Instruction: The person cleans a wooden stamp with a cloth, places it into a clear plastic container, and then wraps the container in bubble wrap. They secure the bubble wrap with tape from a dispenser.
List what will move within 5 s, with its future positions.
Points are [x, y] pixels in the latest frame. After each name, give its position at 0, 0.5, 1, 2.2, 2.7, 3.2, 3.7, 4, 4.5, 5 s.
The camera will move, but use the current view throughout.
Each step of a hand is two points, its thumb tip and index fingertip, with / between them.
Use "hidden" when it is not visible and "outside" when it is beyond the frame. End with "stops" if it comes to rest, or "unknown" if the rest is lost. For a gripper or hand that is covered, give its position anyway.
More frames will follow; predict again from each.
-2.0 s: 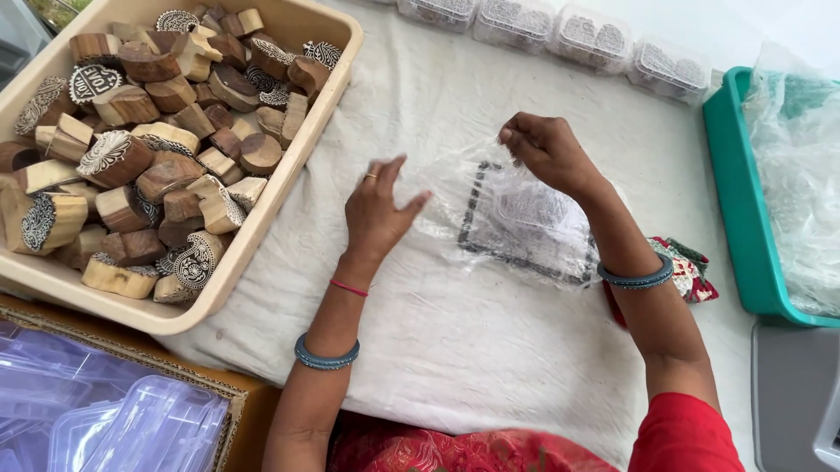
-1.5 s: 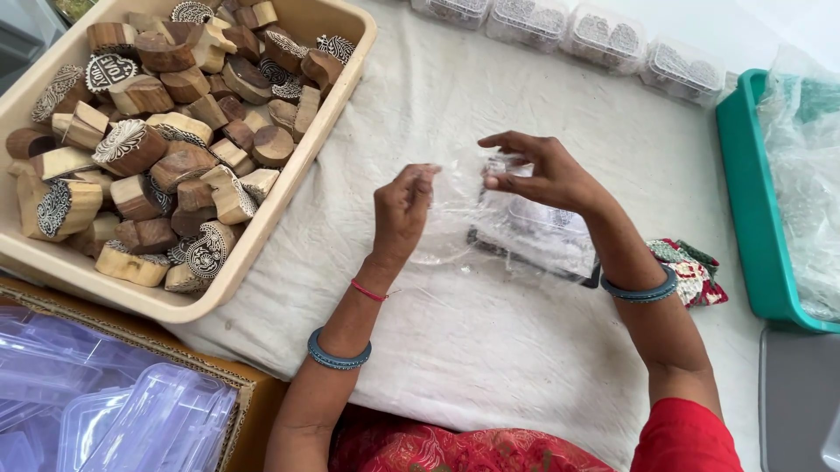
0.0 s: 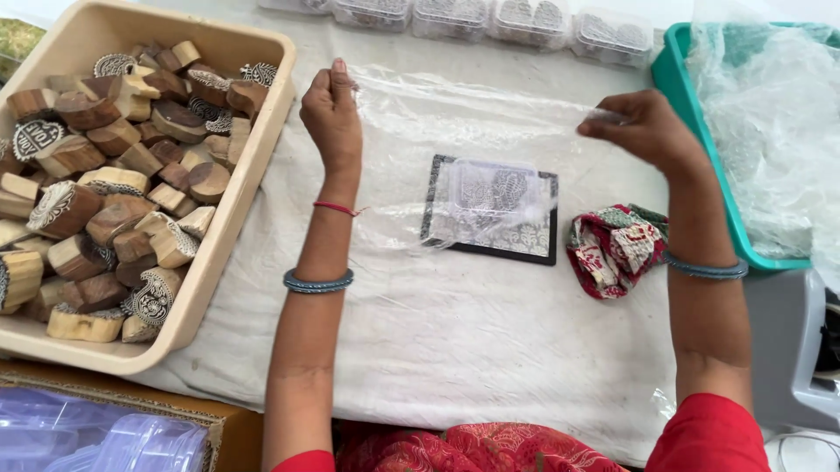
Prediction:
bubble wrap sheet: [466, 157] [522, 127] [511, 104] [484, 203] [488, 198] [486, 194] [486, 193] [489, 184] [482, 185] [491, 186]
left hand: [342, 65]/[357, 95] [389, 52]/[391, 73] [391, 133]/[402, 137] [499, 215]/[496, 171] [500, 224]/[507, 172] [499, 224]/[510, 179] [503, 185]/[489, 136] [484, 177]/[471, 130] [491, 226]/[488, 146] [475, 227]/[474, 146]
right hand: [582, 133]/[586, 129] [660, 73]/[658, 75] [636, 179]/[626, 167] [510, 173]/[514, 145] [533, 161]/[536, 170] [552, 138]/[549, 121] [525, 159]/[533, 132] [544, 149]/[544, 145] [485, 192]/[496, 141] [505, 239]/[529, 153]

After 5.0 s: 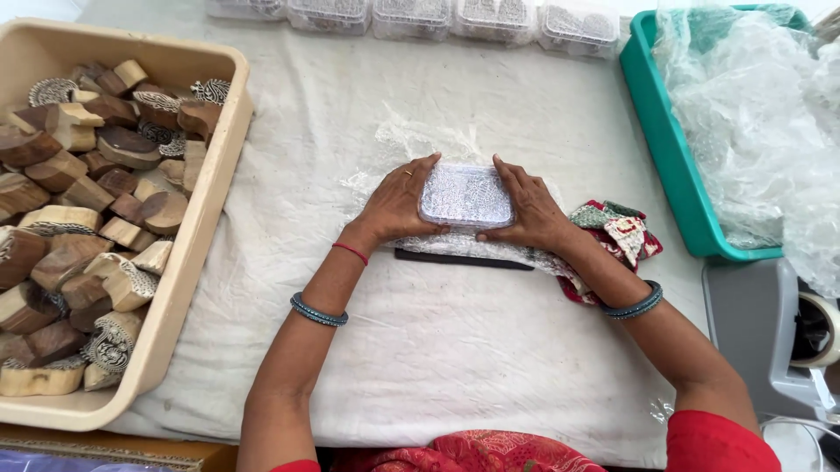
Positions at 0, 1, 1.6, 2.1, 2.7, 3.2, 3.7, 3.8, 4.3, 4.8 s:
bubble wrap sheet: [459, 194] [462, 207] [456, 193] [468, 175] [460, 175] [464, 173] [461, 177] [458, 179] [450, 197] [455, 206]
left hand: [447, 237]/[439, 155] [339, 170]/[316, 150] [419, 227]/[425, 212] [417, 135]/[411, 135] [459, 241]/[463, 195] [405, 201]/[389, 170] [481, 218]/[469, 178] [481, 218]/[468, 177] [479, 220]/[461, 177] [469, 229]/[453, 180]
right hand: [480, 246]/[496, 157] [581, 165]/[588, 149] [483, 256]/[478, 194] [481, 210]/[479, 188] [485, 198]/[484, 169] [459, 227]/[461, 178] [487, 122]/[487, 104] [467, 104]/[473, 97] [465, 183]/[462, 177] [470, 213]/[467, 204]

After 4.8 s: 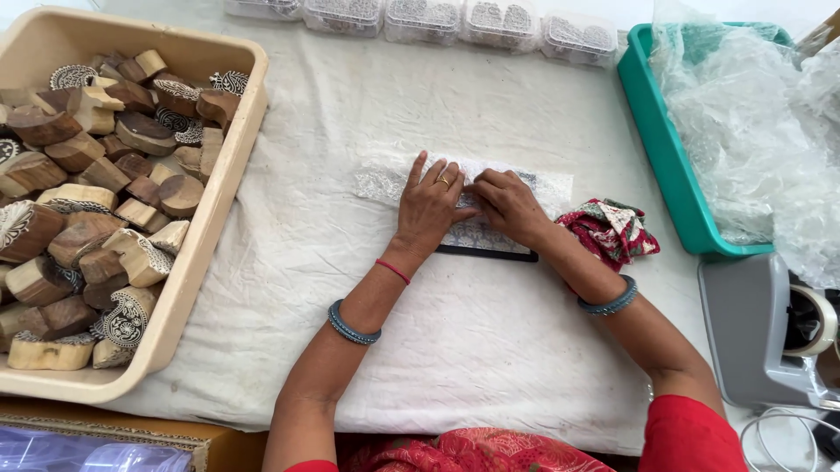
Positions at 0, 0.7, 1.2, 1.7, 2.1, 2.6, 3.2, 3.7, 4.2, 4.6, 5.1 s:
bubble wrap sheet: [463, 191] [465, 191] [455, 191] [462, 194] [469, 192] [471, 190] [470, 189] [487, 190] [481, 184] stops
piece of clear tape: hidden hidden hidden hidden hidden hidden hidden hidden hidden [830, 369] outside
left hand: [475, 216]/[462, 167] [474, 217]/[453, 195] [429, 186]/[428, 169] [379, 187]/[387, 188] [390, 205]/[400, 193] [460, 216]/[468, 185] [459, 219]/[475, 186] [467, 221]/[483, 196] [467, 219]/[482, 197] [465, 221]/[480, 200] [462, 220]/[476, 201]
right hand: [476, 200]/[474, 191] [527, 218]/[527, 208] [457, 221]/[451, 179] [456, 223]/[448, 183] [460, 223]/[450, 184] [476, 222]/[470, 191] [501, 229]/[490, 196] [519, 245]/[513, 206] outside outside outside

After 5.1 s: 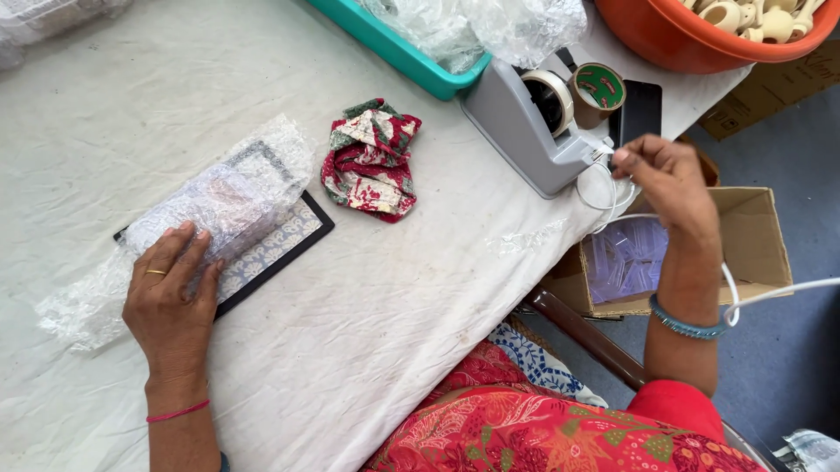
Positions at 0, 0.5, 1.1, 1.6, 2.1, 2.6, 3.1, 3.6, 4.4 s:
bubble wrap sheet: [188, 226] [175, 237] [168, 241] [179, 235] [179, 234] [171, 232] [179, 230] [177, 228] [183, 221]
piece of clear tape: [605, 155] [602, 165] [199, 218] [211, 223] [207, 212] hidden hidden hidden hidden
left hand: [218, 264]/[208, 239] [209, 260]/[195, 236] [204, 261]/[192, 239] [209, 259]/[200, 238] [196, 254]/[191, 242] [200, 256]/[190, 241] [212, 262]/[179, 224] [256, 215]/[228, 186] [270, 203]/[243, 164]
right hand: [617, 154]/[616, 159] [610, 166]/[612, 161] [185, 204]/[199, 203] [204, 213]/[215, 209] [214, 217]/[213, 191] [247, 214]/[257, 193] [268, 240]/[243, 213] [258, 159]/[234, 97] [277, 184]/[279, 173]

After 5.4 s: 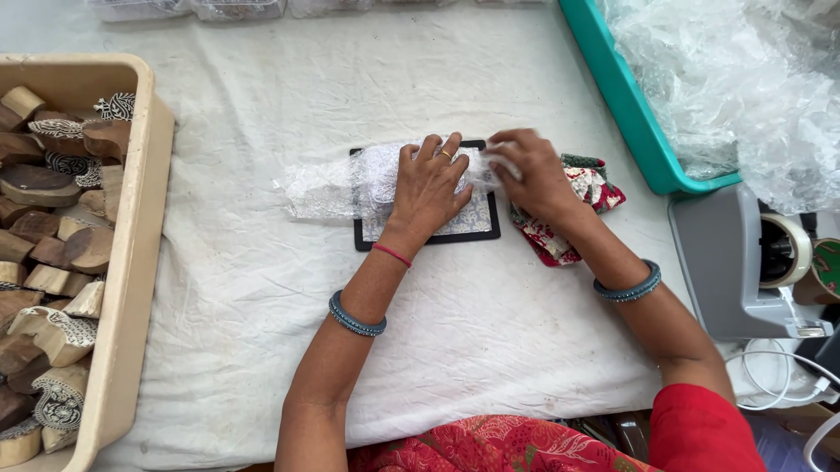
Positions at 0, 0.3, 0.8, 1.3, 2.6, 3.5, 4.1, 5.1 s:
bubble wrap sheet: [394, 180] [394, 179] [392, 177] [377, 181] [382, 187] [376, 190] [386, 194] [385, 194]
left hand: [468, 191]/[458, 166] [467, 187]/[458, 164] [462, 200]/[450, 154] [449, 212]/[438, 171] [451, 215]/[429, 179] [426, 199]/[411, 171] [340, 183]/[334, 162] [345, 217]/[346, 207]
right hand: [490, 168]/[487, 158] [487, 168]/[505, 153] [479, 142]/[488, 142] [443, 145]/[452, 152] [440, 188]/[436, 160] [444, 189]/[411, 168] [426, 194]/[409, 180] [422, 187]/[378, 189]

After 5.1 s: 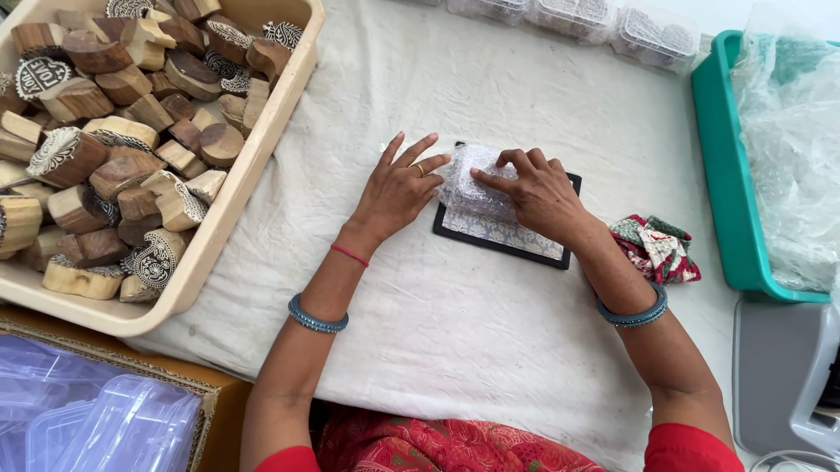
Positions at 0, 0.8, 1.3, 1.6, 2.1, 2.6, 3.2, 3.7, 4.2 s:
bubble wrap sheet: [479, 184] [477, 182] [478, 183] [476, 180] [484, 181] [495, 184] [502, 190] [491, 187] [504, 189]
left hand: [436, 192]/[441, 183] [441, 164]/[438, 144] [443, 171]/[414, 149] [439, 165]/[412, 153] [448, 153]/[438, 132] [489, 151]/[481, 131] [495, 166]/[493, 142] [443, 146]/[450, 142] [496, 185]/[501, 155]
right hand: [514, 190]/[473, 178] [515, 196]/[475, 180] [519, 197]/[475, 181] [521, 195]/[475, 180] [508, 193]/[461, 173] [498, 204]/[479, 176] [508, 189]/[509, 142] [507, 188]/[502, 176] [530, 182]/[524, 169]

